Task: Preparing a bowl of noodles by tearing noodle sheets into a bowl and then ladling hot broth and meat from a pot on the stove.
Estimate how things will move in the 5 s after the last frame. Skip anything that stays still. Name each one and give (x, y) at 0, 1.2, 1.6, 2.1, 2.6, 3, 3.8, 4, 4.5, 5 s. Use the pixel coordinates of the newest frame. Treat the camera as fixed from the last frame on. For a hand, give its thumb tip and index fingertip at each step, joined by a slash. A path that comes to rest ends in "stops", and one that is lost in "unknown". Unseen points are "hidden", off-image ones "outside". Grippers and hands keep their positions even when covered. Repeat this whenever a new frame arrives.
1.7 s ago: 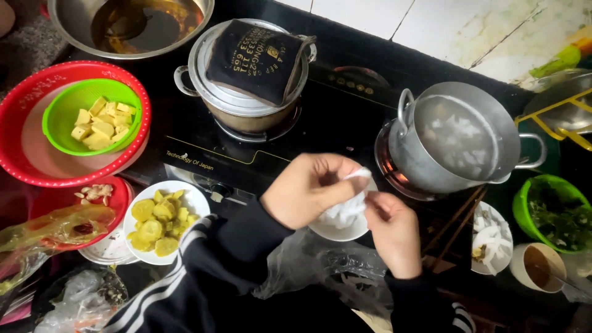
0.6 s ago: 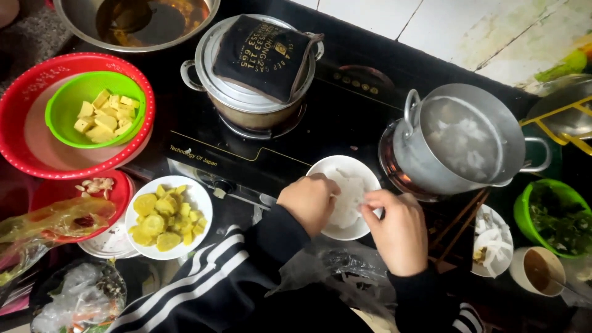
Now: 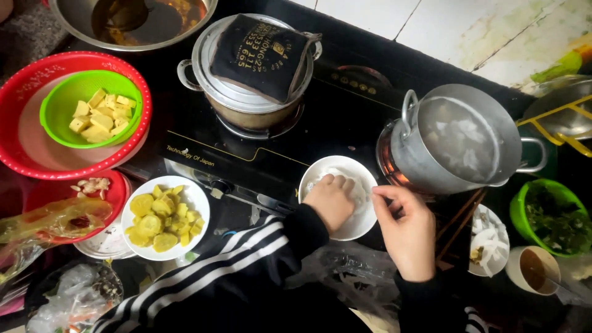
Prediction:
white rice noodles: (344, 188) (353, 194) (361, 188) (347, 189) (394, 156) (385, 152) (345, 197) (352, 192) (341, 195) (333, 193)
left hand: (348, 207)/(348, 201) (305, 171)/(317, 164) (293, 163)/(304, 156) (337, 167)/(346, 157) (387, 144)/(401, 121) (396, 133)/(414, 109) (331, 170)/(351, 164) (348, 199)/(351, 192) (357, 205)/(347, 218) (385, 173)/(388, 195)
right hand: (376, 199)/(374, 192) (404, 200)/(406, 189) (434, 196)/(442, 197) (359, 216)/(363, 208) (348, 221)/(351, 220) (357, 205)/(367, 187) (375, 203)/(368, 200) (380, 200)/(365, 198) (364, 205)/(360, 200) (367, 211)/(370, 205)

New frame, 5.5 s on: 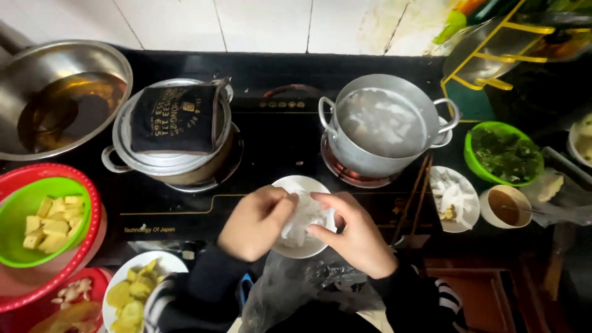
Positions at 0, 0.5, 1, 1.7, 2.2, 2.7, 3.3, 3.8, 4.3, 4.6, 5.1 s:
white rice noodles: (303, 216) (293, 216) (300, 212) (350, 157) (301, 216) stops
clear plastic bag: (305, 285) (305, 285) (305, 285) (305, 285) (305, 285) (305, 285) (323, 281) (325, 283) (325, 284) (325, 282) (312, 290)
left hand: (294, 196)/(282, 220) (285, 192)/(290, 215) (281, 197)/(298, 196) (281, 218)/(283, 225) (287, 224)/(277, 214) (341, 283)/(357, 286) (300, 287)/(306, 270) (306, 279)/(304, 264) (314, 289)/(315, 287) (312, 292)/(314, 288) (292, 266)/(294, 260)
right hand: (312, 230)/(310, 195) (300, 214)/(299, 207) (313, 197)/(309, 187) (365, 154)/(363, 138) (322, 221)/(316, 209) (369, 293)/(366, 300) (345, 304)/(337, 297) (350, 304)/(340, 295) (345, 307)/(336, 300) (340, 289)/(338, 294) (331, 270)/(329, 270)

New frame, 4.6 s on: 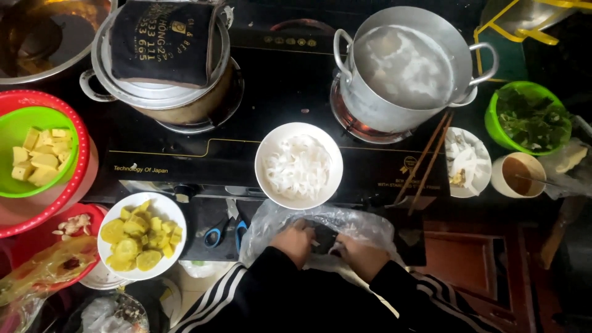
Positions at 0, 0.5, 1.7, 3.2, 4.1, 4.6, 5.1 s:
white rice noodles: (298, 166) (298, 166) (309, 165) (312, 166) (302, 168) (311, 157) (316, 152)
clear plastic bag: (322, 237) (295, 251) stops
left hand: (307, 245)/(309, 241) (289, 219)/(292, 212) (308, 181)/(304, 172) (311, 182)/(304, 179) (288, 183)/(280, 170) (283, 164)/(288, 146) (287, 167)/(287, 146)
right hand: (336, 244)/(333, 249) (331, 226)/(328, 225) (306, 173)/(308, 152) (308, 175)/(312, 154) (309, 188)/(307, 147) (311, 173)/(307, 149) (313, 161)/(308, 139)

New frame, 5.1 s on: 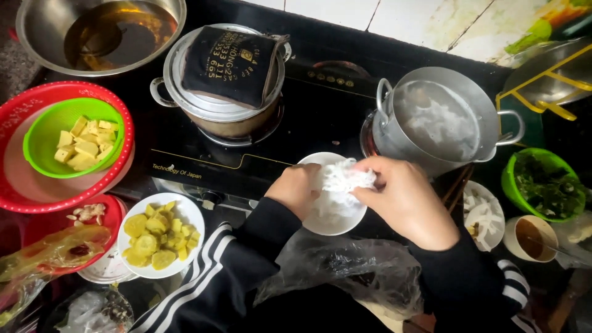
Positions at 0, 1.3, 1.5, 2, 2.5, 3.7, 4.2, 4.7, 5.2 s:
white rice noodles: (344, 181) (339, 197) (340, 195) (346, 187) (348, 172) (338, 181) (320, 142) (336, 190) (310, 152)
left hand: (316, 191)/(317, 171) (328, 210)/(339, 185) (331, 209)/(335, 192) (309, 202)/(318, 185) (352, 192)/(343, 180) (346, 197)/(336, 184) (332, 162)/(324, 147) (350, 204)/(339, 185) (323, 165)/(317, 147)
right hand: (355, 190)/(351, 169) (349, 197)/(348, 189) (342, 203)/(344, 191) (375, 174)/(364, 165) (370, 168)/(359, 145) (341, 191)/(343, 182) (347, 195)/(352, 184) (346, 193)/(351, 173) (354, 197)/(356, 189)

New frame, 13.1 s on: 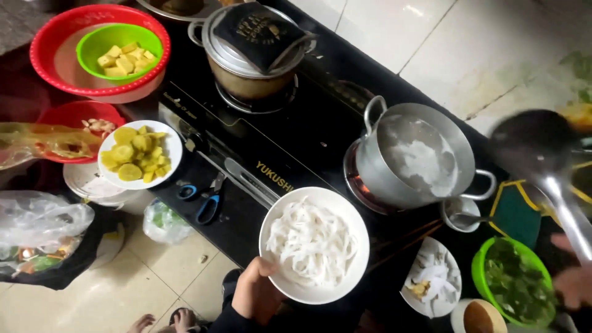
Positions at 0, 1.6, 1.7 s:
white bowl: (314, 245) (355, 226) (362, 219)
white rice noodles: (313, 243) (351, 225) (357, 219)
metal ladle: (549, 180) (442, 191) (445, 189)
left hand: (272, 266)/(291, 233) (325, 245)/(336, 229) (331, 239)/(343, 225)
right hand: (579, 257)/(555, 233) (497, 211)/(482, 203) (503, 210)/(488, 203)

